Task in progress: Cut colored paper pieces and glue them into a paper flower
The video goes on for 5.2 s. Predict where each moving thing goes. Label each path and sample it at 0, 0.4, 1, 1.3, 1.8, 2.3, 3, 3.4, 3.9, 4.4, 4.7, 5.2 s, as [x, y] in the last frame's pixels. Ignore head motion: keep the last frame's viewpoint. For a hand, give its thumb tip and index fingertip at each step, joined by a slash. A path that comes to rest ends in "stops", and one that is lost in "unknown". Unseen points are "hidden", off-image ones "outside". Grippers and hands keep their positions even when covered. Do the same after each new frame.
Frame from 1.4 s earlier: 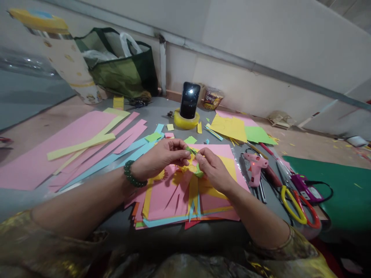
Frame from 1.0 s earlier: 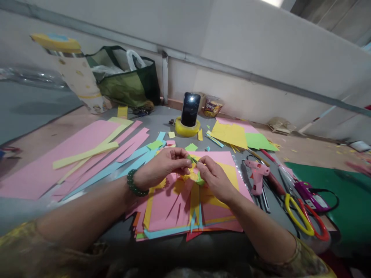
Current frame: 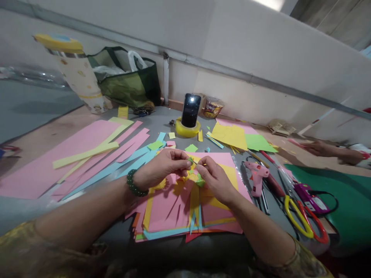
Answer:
small thread snips: [197, 164] [197, 164] [196, 164] [196, 164] [197, 163] [197, 164] [197, 164] [196, 165] [195, 169] [215, 148] [215, 146] [203, 165]
small green paper piece: [191, 161] [190, 161] [191, 161] [191, 161] [191, 160] [192, 162] [192, 163] [191, 164] [190, 169] [191, 165] [190, 163] [193, 174]
left hand: [195, 166]/[189, 168] [194, 166]/[188, 165] [197, 167]/[189, 166] [196, 167]/[189, 166] [197, 165]/[189, 167] [197, 166]/[189, 169] [196, 166]/[188, 169] [195, 169]/[187, 170] [193, 173]/[184, 174] [195, 167]/[189, 169] [198, 167]/[189, 167] [202, 178]/[192, 175]
right hand: [195, 165]/[198, 171] [195, 165]/[199, 171] [196, 164]/[199, 171] [195, 165]/[199, 171] [197, 165]/[200, 171] [197, 165]/[200, 171] [197, 165]/[200, 172] [195, 168]/[198, 172] [193, 171]/[197, 175] [210, 152]/[215, 155] [214, 149]/[213, 152] [193, 171]/[197, 174]

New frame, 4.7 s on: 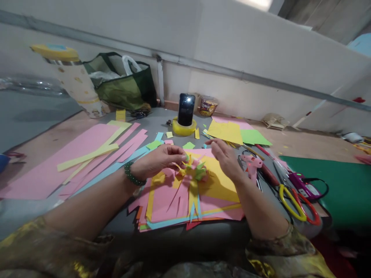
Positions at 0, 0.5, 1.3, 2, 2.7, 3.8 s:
small thread snips: [210, 141] [199, 159] [196, 161] [196, 162] [215, 155] [221, 163]
small green paper piece: [187, 158] [190, 168] [190, 161] [190, 163] [172, 156] hidden
left hand: [194, 160]/[186, 162] [199, 170]/[190, 169] [195, 166]/[187, 165] [195, 167]/[187, 166] [177, 153]/[172, 152] [153, 176]/[153, 182]
right hand: [209, 144]/[208, 147] [190, 165]/[195, 168] [194, 162]/[198, 167] [194, 163]/[200, 169] [211, 157]/[217, 158] [277, 165]/[274, 175]

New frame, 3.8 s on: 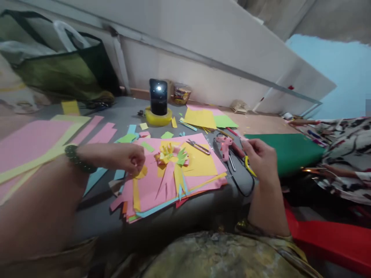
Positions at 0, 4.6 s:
yellow fringed paper piece: [141, 172] [174, 173]
left hand: [132, 170]/[133, 176] [159, 182]/[153, 188]
right hand: [241, 140]/[239, 148] [207, 162]/[207, 168]

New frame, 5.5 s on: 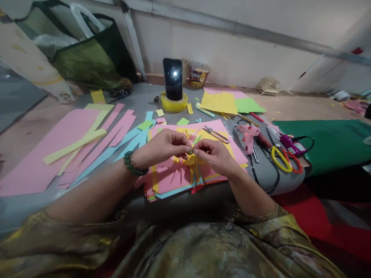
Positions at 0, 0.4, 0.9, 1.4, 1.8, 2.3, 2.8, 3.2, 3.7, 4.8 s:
left hand: [196, 150]/[190, 153] [180, 138]/[172, 145] [178, 155]/[176, 160] [179, 157]/[179, 162] [177, 158]/[179, 163] [179, 157]/[178, 164] [178, 157]/[178, 163] [179, 158]/[179, 163] [178, 158]/[180, 162] [181, 156]/[181, 155]
right hand: [193, 150]/[195, 155] [193, 159]/[193, 163] [197, 158]/[192, 160] [195, 157]/[190, 161] [194, 155]/[190, 158] [195, 158]/[190, 162] [194, 158]/[189, 158] [194, 162]/[189, 164] [194, 163]/[190, 165] [251, 139]/[259, 145]

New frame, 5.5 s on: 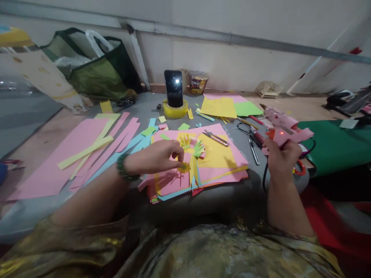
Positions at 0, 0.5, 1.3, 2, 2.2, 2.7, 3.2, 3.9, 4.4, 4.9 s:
yellow fringed paper piece: [184, 168] [179, 183] [179, 183] [179, 183] [179, 183] [179, 183] [179, 183] [179, 183] [179, 183] [183, 167]
pink hot glue gun: [284, 130] [211, 145] [205, 145] [206, 142] [205, 144] [209, 143] [209, 136] [210, 144] [235, 131] [256, 128]
left hand: [181, 166]/[177, 167] [174, 177]/[171, 181] [178, 179]/[176, 181] [178, 179]/[176, 181] [176, 179]/[176, 181] [178, 179]/[178, 181] [179, 178]/[176, 179] [179, 178]/[177, 179] [179, 176]/[180, 177] unknown
right hand: [263, 137]/[265, 140] [205, 154]/[215, 159] [202, 155]/[211, 156] [204, 152]/[215, 155] [203, 153]/[215, 156] [203, 152]/[215, 155] [204, 146]/[219, 153] [205, 152]/[217, 158] [230, 138]/[228, 147] [252, 130]/[250, 134]

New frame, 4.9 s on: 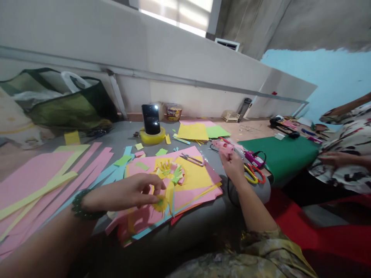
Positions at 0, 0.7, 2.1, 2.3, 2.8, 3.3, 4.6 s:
yellow fringed paper piece: [159, 195] [162, 168] [164, 167] [165, 172] [168, 175] [169, 176] [159, 164]
pink hot glue gun: [224, 148] [218, 156] stops
multicolored paper flower: [170, 172] [170, 172] [170, 172] [170, 172] [170, 172] [170, 172] [160, 161]
right hand: [220, 151]/[220, 154] [217, 166]/[222, 169] [168, 165]/[175, 159] [171, 170]/[173, 166] [175, 171]/[172, 167] [175, 170]/[170, 167] [171, 152]/[171, 148]

